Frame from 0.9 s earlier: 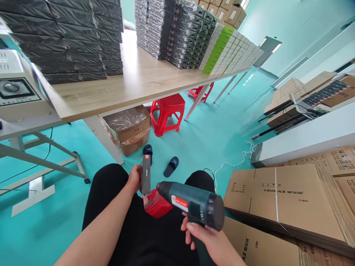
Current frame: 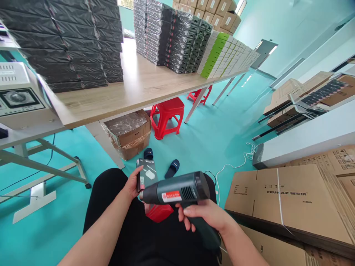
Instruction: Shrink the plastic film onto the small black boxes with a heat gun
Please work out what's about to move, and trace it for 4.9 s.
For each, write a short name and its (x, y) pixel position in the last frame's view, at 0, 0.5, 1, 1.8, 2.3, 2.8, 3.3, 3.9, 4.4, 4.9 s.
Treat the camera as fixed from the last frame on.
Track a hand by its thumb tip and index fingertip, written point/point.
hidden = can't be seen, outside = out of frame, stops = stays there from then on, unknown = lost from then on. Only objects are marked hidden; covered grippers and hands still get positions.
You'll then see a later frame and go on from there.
dark teal heat gun: (183, 194) (207, 185) (201, 181) (202, 184) (189, 185) (184, 187) (193, 183) (185, 187) (206, 190) (198, 185)
small black film-wrapped box: (147, 174) (155, 179) (156, 178) (158, 176) (151, 175) (151, 178) (156, 178) (153, 178) (154, 172) (153, 175)
left hand: (145, 167)/(150, 169) (154, 175)/(156, 171) unknown
right hand: (186, 209)/(179, 206) (205, 189)/(198, 188) (198, 190)/(191, 188) (202, 193)/(195, 192) (189, 197)/(183, 195) (183, 199)/(178, 197) (187, 194)/(183, 193) (181, 200)/(176, 200) (203, 199)/(197, 198) (196, 194)/(190, 193)

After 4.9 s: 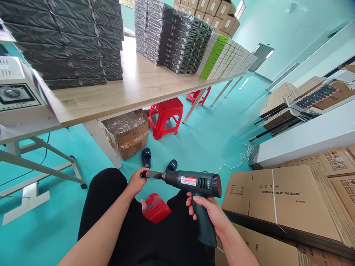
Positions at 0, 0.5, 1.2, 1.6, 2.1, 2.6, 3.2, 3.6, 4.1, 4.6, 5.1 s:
dark teal heat gun: (197, 185) (202, 182) (194, 205) (193, 204) (198, 193) (177, 186) (179, 173) (192, 174) (190, 190) (183, 185) (182, 187)
small black film-wrapped box: (152, 175) (150, 183) (145, 178) (144, 178) (146, 180) (139, 181) (145, 183) (146, 181) (143, 176) (140, 171) (140, 171)
left hand: (146, 180)/(151, 171) (144, 179)/(147, 174) (137, 174)/(140, 170) (137, 174)/(140, 170) (139, 172)/(144, 170) (137, 165)/(149, 167) (143, 167)/(154, 170) (142, 166)/(153, 169) (133, 165)/(140, 170) (131, 166)/(139, 169) (130, 166)/(138, 168)
right hand: (195, 195)/(190, 194) (198, 190)/(192, 189) (195, 220)/(187, 217) (193, 219)/(186, 215) (196, 205)/(189, 202) (180, 202)/(173, 200) (182, 187)/(177, 186) (190, 188)/(185, 187) (185, 203)/(180, 203) (180, 200)/(174, 199) (181, 198)/(175, 198)

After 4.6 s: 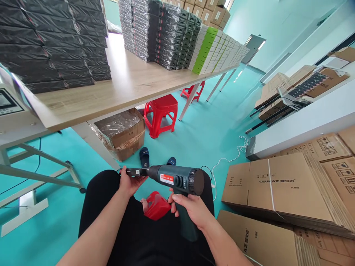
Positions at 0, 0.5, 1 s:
dark teal heat gun: (179, 183) (178, 184) (187, 188)
right hand: (175, 197)/(170, 196) (176, 195)/(171, 195) (187, 202)/(179, 199)

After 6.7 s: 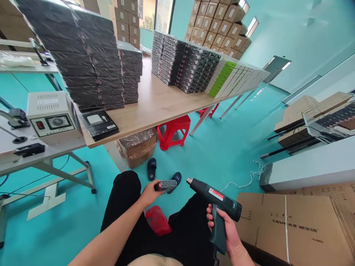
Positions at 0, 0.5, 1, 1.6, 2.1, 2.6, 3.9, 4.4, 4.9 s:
dark teal heat gun: (219, 202) (217, 217) (209, 215) (216, 211) (222, 213) (215, 224) (190, 192) (197, 227) (200, 225)
small black film-wrapped box: (166, 185) (170, 199) (168, 201) (168, 197) (162, 198) (155, 192) hidden (158, 193) (155, 190)
left hand: (168, 195)/(166, 187) (169, 204)/(169, 197) (167, 204)/(169, 199) (168, 201)/(168, 195) (161, 190)/(163, 189) (152, 183)/(158, 183) unknown
right hand: (216, 210)/(210, 207) (214, 231)/(207, 228) (206, 229)/(200, 227) (214, 223)/(208, 222) (223, 226)/(213, 223) (218, 243)/(207, 238) (188, 201)/(185, 201) (196, 247)/(191, 243) (200, 243)/(193, 239)

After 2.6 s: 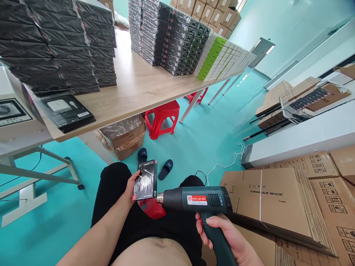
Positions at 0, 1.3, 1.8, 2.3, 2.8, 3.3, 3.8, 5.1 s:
dark teal heat gun: (204, 202) (181, 177) (188, 208) (191, 206) (199, 189) (182, 196) (187, 208) (176, 199)
small black film-wrapped box: (145, 180) hidden (149, 181) (146, 179) (151, 183) (147, 182) (143, 179) (147, 187)
right hand: (207, 219)/(197, 216) (178, 186)/(176, 186) (187, 226)/(183, 222) (191, 222)/(184, 218) (197, 194)/(191, 192) (181, 212)/(175, 208) (185, 223)/(179, 219) (176, 214)/(171, 210)

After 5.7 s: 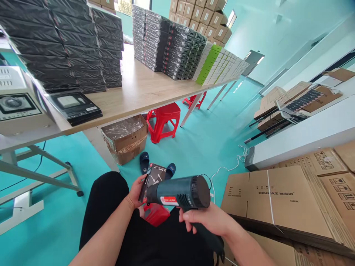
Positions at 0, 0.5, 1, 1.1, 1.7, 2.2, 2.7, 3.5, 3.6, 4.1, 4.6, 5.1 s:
dark teal heat gun: (182, 195) (194, 173) (198, 171) (195, 176) (188, 202) (195, 193) (186, 191) (189, 192) (193, 190) (183, 189) (193, 189) (205, 196)
small black film-wrapped box: (153, 183) (152, 184) (152, 182) (153, 182) (149, 180) (146, 179) (139, 176) (143, 176) (146, 177) (138, 176) (144, 177) (144, 177)
left hand: (148, 175)/(155, 180) (148, 175)/(157, 179) (147, 175)/(156, 177) (148, 175)/(156, 177) (144, 173)/(153, 173) (139, 170)/(147, 174) (139, 171)/(143, 174) (137, 171)/(144, 174) (137, 171)/(143, 174) (137, 171)/(142, 174) (135, 172)/(141, 172) (140, 179)/(143, 173)
right hand: (182, 214)/(179, 216) (190, 182)/(186, 181) (196, 180)/(191, 180) (195, 189)/(190, 188) (192, 218)/(186, 214) (188, 208)/(182, 205) (185, 207)/(179, 204) (187, 204)/(182, 201) (188, 201)/(182, 199) (181, 204)/(175, 201) (189, 198)/(183, 196) (203, 208)/(195, 205)

